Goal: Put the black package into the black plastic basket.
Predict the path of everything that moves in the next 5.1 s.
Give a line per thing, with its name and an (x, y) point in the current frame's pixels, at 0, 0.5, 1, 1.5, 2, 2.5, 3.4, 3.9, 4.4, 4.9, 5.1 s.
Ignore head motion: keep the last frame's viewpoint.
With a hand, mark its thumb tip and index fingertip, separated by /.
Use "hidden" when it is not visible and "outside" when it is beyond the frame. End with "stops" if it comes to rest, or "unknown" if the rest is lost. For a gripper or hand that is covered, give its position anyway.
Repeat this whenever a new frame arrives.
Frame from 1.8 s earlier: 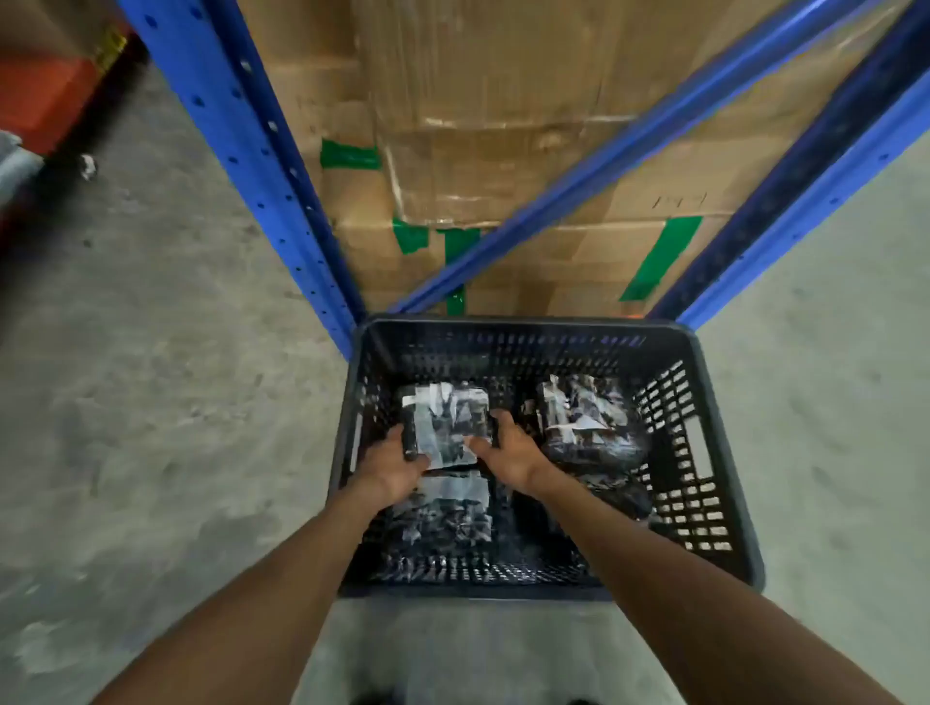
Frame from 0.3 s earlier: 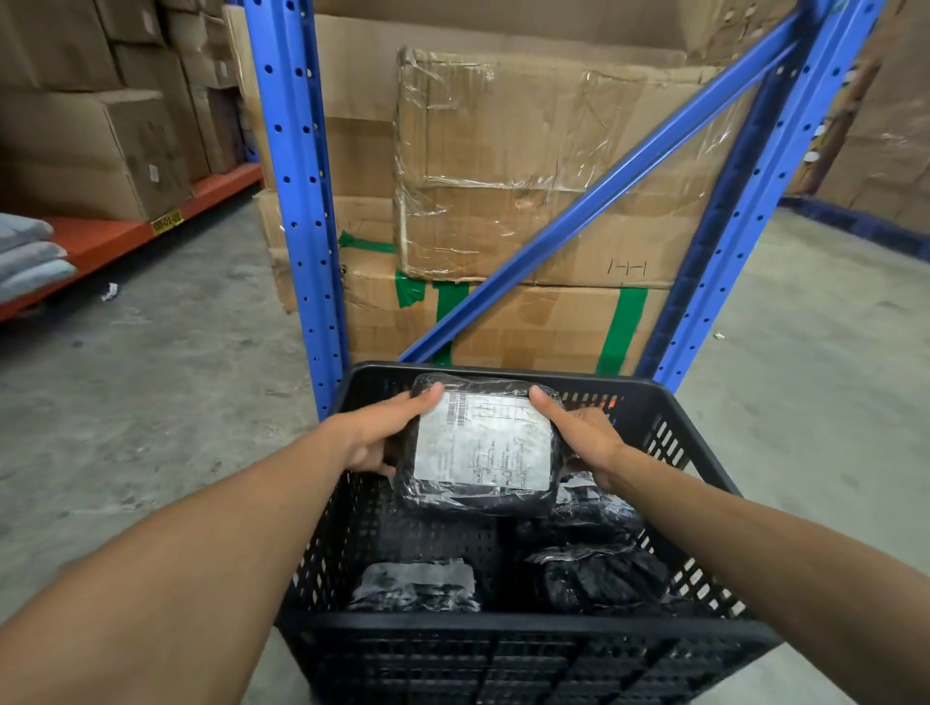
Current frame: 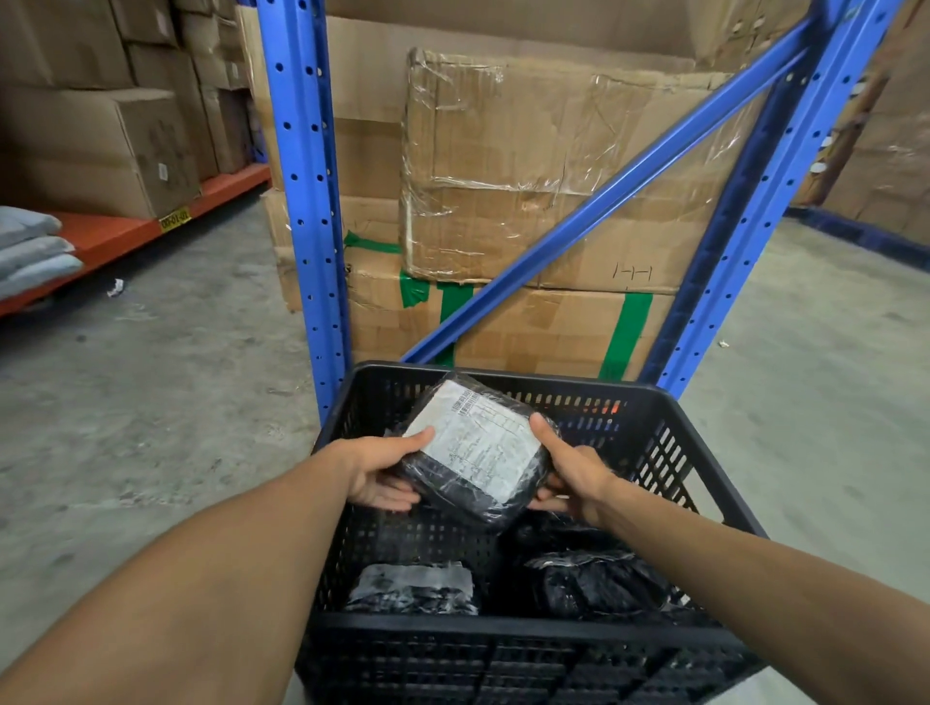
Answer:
black wrapped package with white label: (475, 449) (447, 458) (431, 482) (430, 491) (426, 503) (418, 550) stops
black package with barcode label: (413, 590) (413, 590) (413, 590) (408, 604) (445, 585) (473, 485) (496, 424) (466, 458) (456, 461) (423, 500) (422, 498)
left hand: (440, 434)/(419, 460) (422, 423)/(388, 439) (404, 498)/(395, 476) (404, 487)/(374, 461) (396, 515)/(376, 482) (407, 449)/(409, 494) (439, 432)/(433, 391) (422, 436)/(427, 405) (426, 413)/(425, 443) (392, 489)/(392, 492) (392, 486)/(381, 486)
right hand: (524, 420)/(530, 471) (466, 483)/(478, 497) (437, 524)/(467, 541) (420, 611)/(449, 610) (469, 551)/(485, 588) (496, 493)/(517, 426) (525, 450)/(529, 426) (525, 408)/(530, 418) (479, 430)/(486, 461) (433, 506)/(446, 508) (428, 508)/(443, 511)

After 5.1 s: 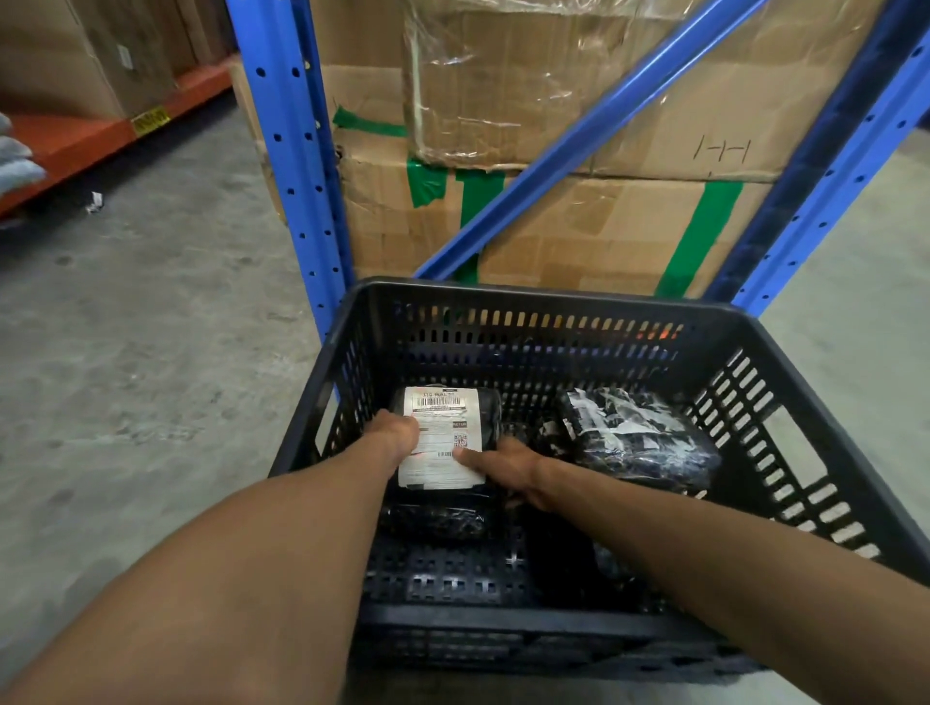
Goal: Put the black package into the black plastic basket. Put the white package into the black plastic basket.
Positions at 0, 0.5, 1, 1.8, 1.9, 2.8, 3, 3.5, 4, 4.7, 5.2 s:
black package with barcode label: (443, 440) (466, 490) stops
black wrapped package with barcode label: (635, 438) (635, 438) (635, 447) (666, 393) (647, 384) (483, 377) (462, 399) (457, 416) (484, 424) stops
shiny black package with worn label: hidden hidden hidden (630, 470) (630, 470) (630, 470) (630, 470) (630, 470) (630, 470) (616, 453) (693, 411)
left hand: (408, 424)/(395, 423) (467, 387)/(469, 372) (601, 432)/(590, 437) (568, 293)/(577, 328) (539, 283)/(548, 312) (423, 298)/(420, 315) (428, 337)/(405, 357) (431, 374)/(388, 363) (547, 377)/(549, 372) (581, 443)/(572, 440) (635, 333)/(609, 334)
right hand: (450, 449)/(467, 451) (538, 400)/(531, 376) (661, 512)/(625, 408) (660, 365)/(646, 353) (663, 347)/(652, 358) (525, 322)/(546, 320) (501, 353)/(520, 359) (462, 388)/(495, 390) (585, 419)/(596, 384) (629, 484)/(626, 428) (694, 347)/(704, 409)

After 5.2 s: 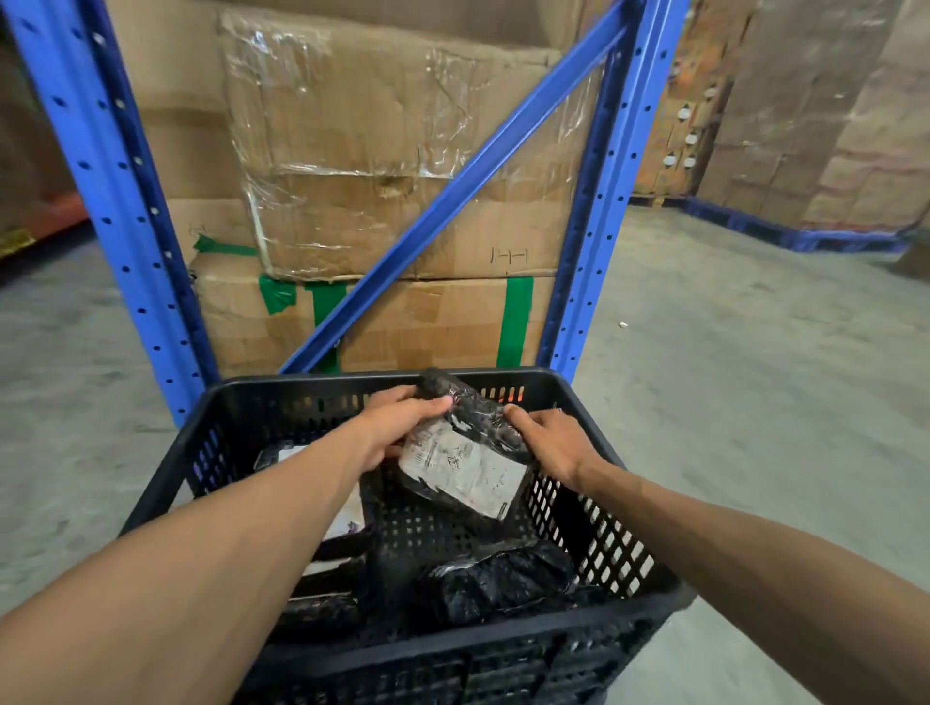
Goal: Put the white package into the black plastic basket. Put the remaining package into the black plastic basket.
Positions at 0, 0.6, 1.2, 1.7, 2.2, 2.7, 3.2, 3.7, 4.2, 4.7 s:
shiny black package with worn label: (465, 451) (408, 455) (429, 409) (421, 417) (419, 432) (397, 420) (397, 428) (465, 478) (449, 536) (458, 544)
black package with large white label: (497, 581) (497, 581) (497, 581) (497, 581) (484, 584) (470, 550) (518, 471) (543, 392) (502, 451) (506, 477)
left hand: (456, 398)/(442, 401) (439, 361)/(406, 358) (395, 347)/(378, 372) (381, 358)/(383, 404) (381, 372)/(364, 410) (354, 365)/(352, 403) (360, 371)/(344, 413) (438, 423)/(391, 442) (420, 482)/(393, 516) (428, 488)/(424, 503)
right hand: (504, 403)/(526, 452) (425, 413)/(440, 401) (469, 372)/(481, 374) (460, 417)/(477, 404) (494, 604)/(472, 545) (486, 557)/(448, 523) (521, 439)/(540, 395) (568, 371)/(597, 331) (518, 422)/(537, 387) (524, 447)/(539, 412)

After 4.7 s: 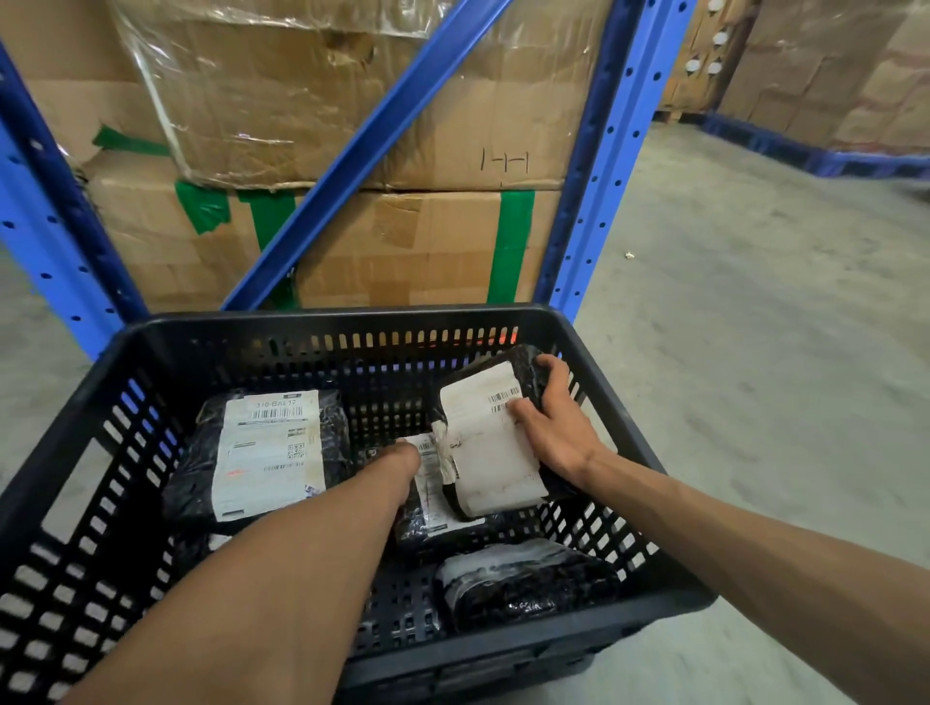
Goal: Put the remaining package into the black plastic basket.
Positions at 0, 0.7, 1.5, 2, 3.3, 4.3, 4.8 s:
shiny black package with worn label: (440, 501) (444, 541) stops
black package with large white label: (494, 433) (456, 381) (443, 454) (441, 463) (433, 526) stops
black package with QR code label: (523, 581) (523, 581) (523, 581) (523, 581) (508, 580) (457, 467) (426, 375)
left hand: (407, 441)/(404, 455) (404, 285)/(412, 306) (419, 412)/(373, 413) (412, 430)/(379, 421) (501, 582)/(468, 572) (399, 338)/(406, 379) (361, 311)/(337, 330)
right hand: (516, 400)/(535, 359) (514, 319)/(505, 327) (462, 400)/(476, 412) (461, 429)/(485, 409) (544, 567)/(560, 565) (512, 416)/(502, 427) (494, 330)/(455, 349)

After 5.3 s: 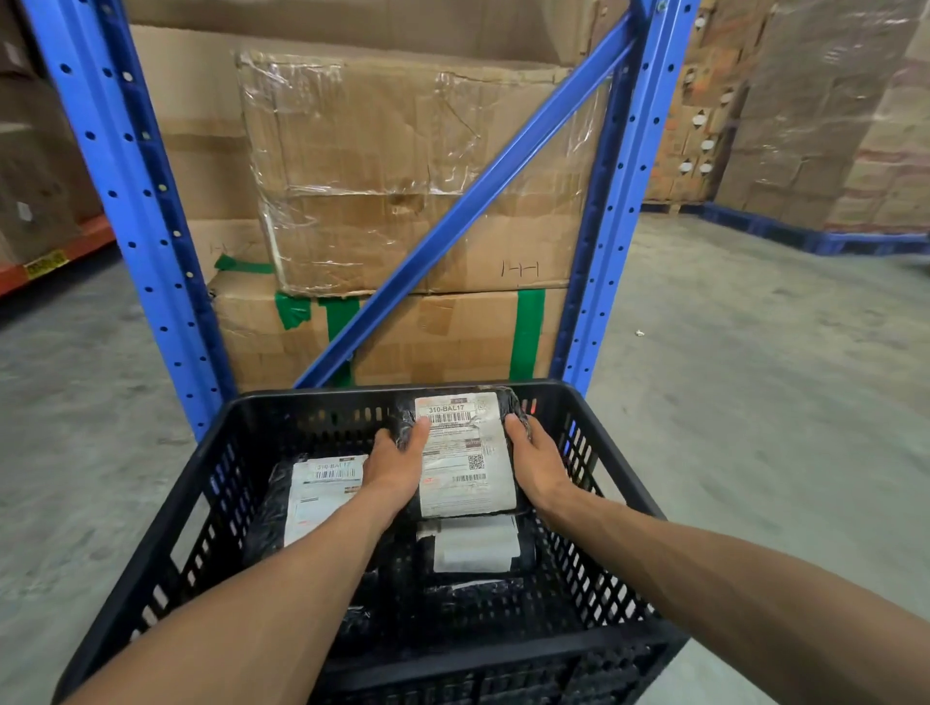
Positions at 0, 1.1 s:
black package with QR code label: (462, 452) (471, 491)
left hand: (425, 415)/(392, 429) (441, 477)/(403, 448)
right hand: (510, 415)/(507, 414) (483, 464)/(513, 459)

